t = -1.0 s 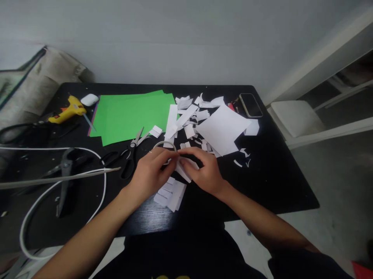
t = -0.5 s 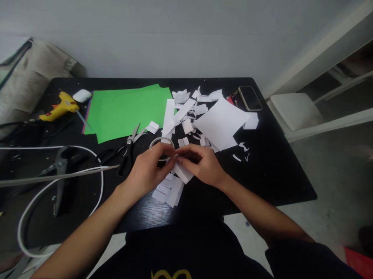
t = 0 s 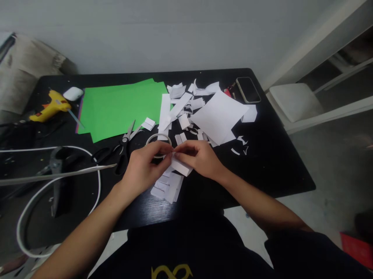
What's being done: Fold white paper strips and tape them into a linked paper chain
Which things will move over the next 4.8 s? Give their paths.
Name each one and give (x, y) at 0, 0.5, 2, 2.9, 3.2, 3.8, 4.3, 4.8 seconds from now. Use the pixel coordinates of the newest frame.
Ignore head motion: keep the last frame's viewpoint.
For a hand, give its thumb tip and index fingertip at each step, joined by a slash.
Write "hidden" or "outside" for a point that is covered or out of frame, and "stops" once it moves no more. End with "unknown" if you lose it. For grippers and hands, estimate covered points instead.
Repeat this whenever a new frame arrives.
folded white paper piece: (182, 165) (183, 175) (181, 177) (184, 170) (182, 172) (185, 169) (186, 163) (184, 160)
left hand: (169, 155)/(172, 153) (172, 160)/(176, 158) (164, 166)/(172, 170) (167, 155)/(167, 151) (167, 155)/(169, 154) (168, 157)/(170, 156) (171, 160)/(172, 154) (171, 157)/(170, 152)
right hand: (173, 156)/(172, 153) (177, 161)/(177, 161) (173, 169)/(174, 159) (176, 155)/(175, 154) (175, 159)/(172, 157) (177, 157)/(174, 158) (176, 156)/(176, 152) (176, 155)/(175, 151)

